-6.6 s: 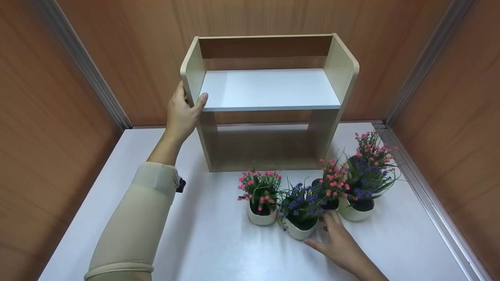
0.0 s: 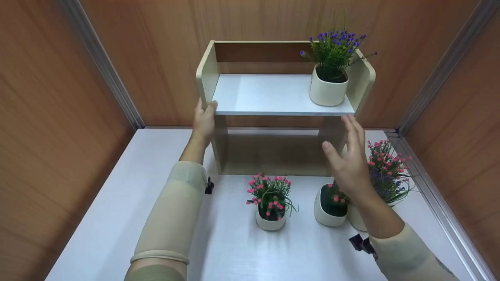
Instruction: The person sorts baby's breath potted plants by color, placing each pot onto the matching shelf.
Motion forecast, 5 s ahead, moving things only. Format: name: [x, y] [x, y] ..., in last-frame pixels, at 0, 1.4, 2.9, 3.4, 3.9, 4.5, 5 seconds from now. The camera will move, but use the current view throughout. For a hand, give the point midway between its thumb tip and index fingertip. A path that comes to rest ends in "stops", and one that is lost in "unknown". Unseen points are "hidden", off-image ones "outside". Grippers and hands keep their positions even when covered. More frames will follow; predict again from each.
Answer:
pink flower plant in white pot: [270, 205] [270, 205] [269, 201] [258, 189] [249, 171] [247, 159] [246, 153]

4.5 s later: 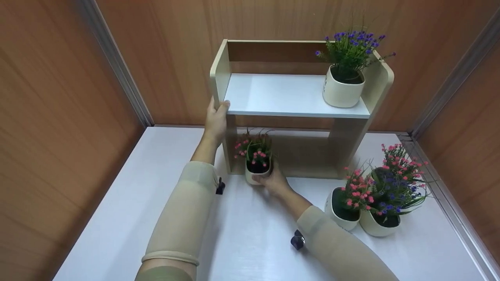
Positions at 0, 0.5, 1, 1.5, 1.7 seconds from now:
pink flower plant in white pot: [257, 160] [256, 154] [254, 147] stops
right hand: [258, 166] [257, 158] [255, 152] [256, 154] [260, 155]

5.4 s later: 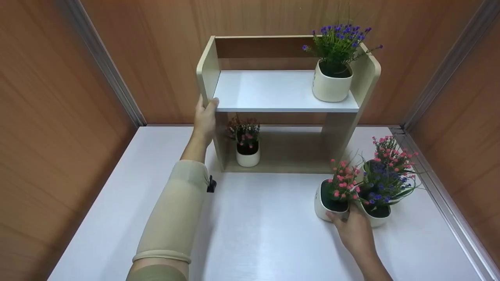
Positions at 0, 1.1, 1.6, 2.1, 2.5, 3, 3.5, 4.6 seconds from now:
pink flower plant in white pot: [335, 194] [321, 184] [302, 173] [288, 160] [285, 155] [282, 147] stops
right hand: [334, 205] [321, 196] [302, 184] [287, 170] [285, 164] [282, 155] [282, 151] [301, 148]

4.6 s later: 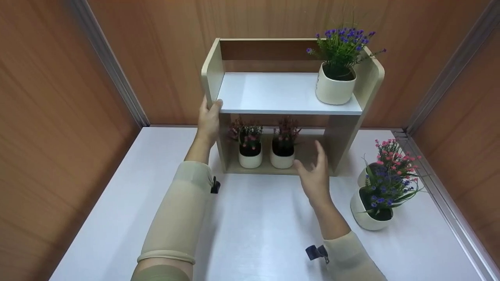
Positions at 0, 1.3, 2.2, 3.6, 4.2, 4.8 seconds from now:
purple flower plant with long leaves in white pot: [377, 202] [377, 202] [377, 202] [374, 194] [355, 177] [317, 157]
right hand: [303, 150] [433, 198] [381, 212] [371, 204] [355, 190] [319, 173]

